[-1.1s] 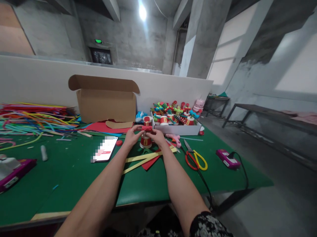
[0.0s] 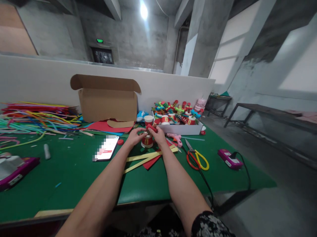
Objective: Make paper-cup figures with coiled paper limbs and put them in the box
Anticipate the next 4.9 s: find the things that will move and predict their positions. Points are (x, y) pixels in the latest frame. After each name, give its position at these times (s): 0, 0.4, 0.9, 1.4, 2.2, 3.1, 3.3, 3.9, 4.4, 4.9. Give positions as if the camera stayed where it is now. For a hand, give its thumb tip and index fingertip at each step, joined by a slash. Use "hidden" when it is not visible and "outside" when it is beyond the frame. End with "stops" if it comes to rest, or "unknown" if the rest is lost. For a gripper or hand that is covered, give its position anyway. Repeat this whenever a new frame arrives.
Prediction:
left hand: (147, 132)/(147, 131) (148, 132)/(148, 131) (149, 132)/(147, 133) (150, 132)/(148, 132) (139, 130)/(141, 124) (140, 126)/(141, 124) (142, 127)/(142, 124) (145, 128)/(144, 124) (146, 129)/(147, 128) (146, 129)/(148, 128)
right hand: (148, 128)/(149, 127) (149, 127)/(149, 127) (149, 128)/(150, 129) (148, 128)/(149, 127) (154, 123)/(151, 124) (155, 123)/(155, 125) (152, 124)/(154, 124) (150, 130)/(153, 127) (150, 132)/(154, 130) (150, 133)/(154, 130)

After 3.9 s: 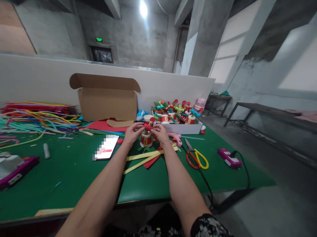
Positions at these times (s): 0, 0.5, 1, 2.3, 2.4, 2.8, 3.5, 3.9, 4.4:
red and gold paper-cup figure with coiled arms: (147, 136) (147, 136) (147, 137) (146, 136) (146, 136) (146, 136) (146, 136) (146, 135) (138, 127)
left hand: (145, 127)/(144, 124) (146, 128)/(147, 127) (146, 129)/(148, 128) (137, 122)/(138, 123) (136, 122)/(138, 123) (146, 132)/(144, 126) (148, 140)/(146, 134) (148, 138)/(146, 133) (143, 130)/(140, 124)
right hand: (150, 129)/(153, 127) (150, 132)/(154, 129) (150, 133)/(154, 129) (158, 123)/(159, 126) (159, 123)/(159, 126) (159, 124)/(159, 126) (158, 124)/(158, 127) (158, 124)/(158, 127) (159, 129)/(159, 132)

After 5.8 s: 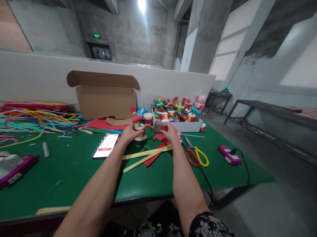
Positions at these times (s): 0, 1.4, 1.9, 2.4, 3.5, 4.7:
red and gold paper-cup figure with coiled arms: (139, 128) hidden (135, 121) (135, 121) (131, 119) (132, 120)
pink hot glue gun: (179, 136) (179, 136) (174, 134) hidden (151, 124) (151, 124)
right hand: (160, 130)/(162, 128) (185, 138)/(183, 141) (176, 138)/(176, 138) unknown

